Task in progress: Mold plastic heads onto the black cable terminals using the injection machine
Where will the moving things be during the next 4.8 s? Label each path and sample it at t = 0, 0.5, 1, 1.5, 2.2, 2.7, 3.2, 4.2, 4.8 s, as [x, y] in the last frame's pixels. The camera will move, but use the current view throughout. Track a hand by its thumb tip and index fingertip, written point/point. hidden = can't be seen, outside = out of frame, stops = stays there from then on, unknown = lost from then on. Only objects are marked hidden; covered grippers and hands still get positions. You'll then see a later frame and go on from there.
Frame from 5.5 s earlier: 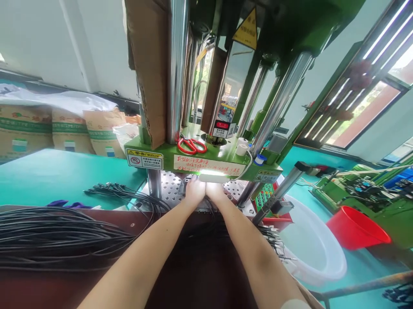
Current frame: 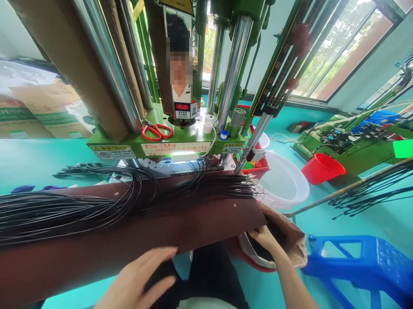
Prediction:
black cable bunch with metal terminals: hidden hidden hidden [236, 222] [209, 231] [241, 201] [253, 220] [255, 223] [236, 243]
right hand: [248, 229]/[247, 212] [255, 236]/[252, 214] [263, 245]/[255, 233] [244, 210]/[232, 207] [233, 261]/[214, 239] [219, 300]/[215, 302] [262, 243]/[268, 255] [251, 209]/[244, 209] [231, 221]/[224, 229]

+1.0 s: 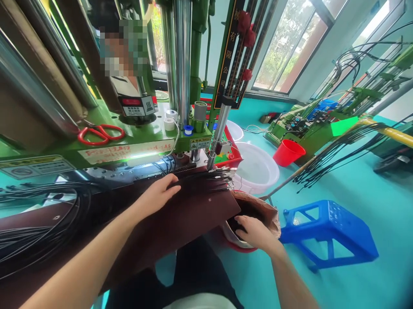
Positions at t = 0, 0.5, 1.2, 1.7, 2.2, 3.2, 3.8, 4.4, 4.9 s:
black cable bunch with metal terminals: hidden [207, 215] [179, 232] [212, 193] [224, 209] [227, 212] [205, 237] [194, 220] [199, 224]
left hand: [179, 187]/[177, 188] [155, 266]/[163, 259] [186, 238]/[187, 252] [214, 198]/[217, 204] [221, 213]/[219, 222] [196, 196]/[198, 197] [198, 258]/[201, 259] [201, 220]/[205, 229] [207, 217]/[211, 227]
right hand: [238, 230]/[231, 221] [212, 203]/[200, 202] [203, 255]/[185, 238] [197, 295]/[194, 298] [233, 229]/[240, 238] [222, 199]/[216, 201] [198, 217]/[191, 226] [186, 198]/[175, 197] [180, 210]/[177, 212]

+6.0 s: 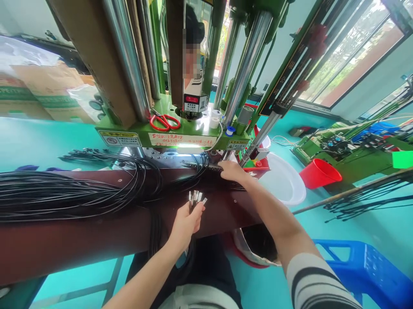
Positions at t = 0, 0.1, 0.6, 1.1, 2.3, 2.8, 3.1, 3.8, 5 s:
black cable bunch with metal terminals: [193, 208] [194, 207] [218, 204] [215, 205] [199, 247] [202, 244] stops
metal terminal holder bar: [214, 168] [218, 174] [224, 185] [222, 185] [222, 188] [218, 189] [219, 189] [216, 191] [214, 193]
left hand: [205, 200]/[202, 209] [205, 200]/[202, 209] [232, 204]/[225, 210] [230, 206]/[223, 211] [214, 192]/[214, 198] [222, 199]/[217, 207] [222, 200]/[216, 208] [215, 197]/[209, 204] [201, 192]/[197, 200]
right hand: [225, 172]/[221, 170] [231, 181]/[228, 181] [237, 198]/[228, 192] [233, 204]/[229, 192] [235, 204]/[228, 194] [234, 205]/[226, 196] [234, 205]/[226, 196] [233, 207]/[225, 197] [232, 208]/[224, 199]

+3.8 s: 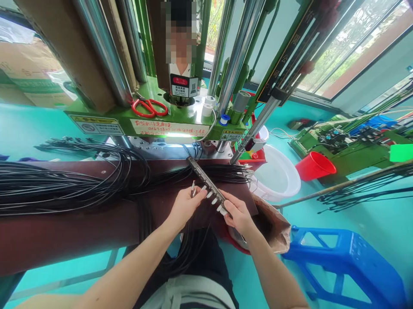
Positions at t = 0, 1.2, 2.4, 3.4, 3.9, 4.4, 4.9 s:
black cable bunch with metal terminals: [194, 233] [193, 234] [195, 232] [195, 235] [198, 216] stops
metal terminal holder bar: [208, 184] [207, 185] [206, 187] [203, 203] [189, 194] stops
black cable bunch with molded heads: [185, 170] [185, 170] [185, 170] [185, 170] [185, 170] [182, 139] [183, 142]
left hand: [206, 190]/[201, 197] [190, 185]/[187, 192] [191, 180]/[183, 198] [175, 202]/[170, 209] [174, 161]/[171, 161] [189, 148]/[185, 148] [188, 149]/[185, 148]
right hand: [225, 200]/[217, 190] [224, 201]/[216, 192] [224, 201]/[216, 193] [222, 209]/[214, 201] [208, 181]/[205, 179] unknown

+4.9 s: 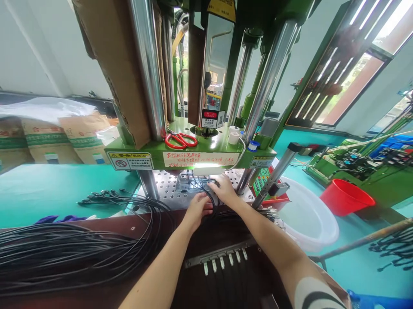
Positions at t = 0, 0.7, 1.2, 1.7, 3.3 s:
black cable bunch with molded heads: [210, 194] [218, 195] [211, 189] [215, 196] [145, 224]
left hand: [211, 197]/[207, 195] [214, 199]/[209, 195] [213, 196]/[210, 192] [213, 189]/[215, 189] [144, 208]/[133, 220]
right hand: [213, 187]/[211, 184] [245, 215]/[238, 209] unknown

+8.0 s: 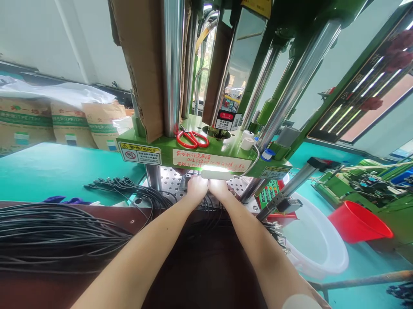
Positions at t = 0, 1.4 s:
right hand: [209, 178]/[206, 178] [213, 183]/[215, 183]

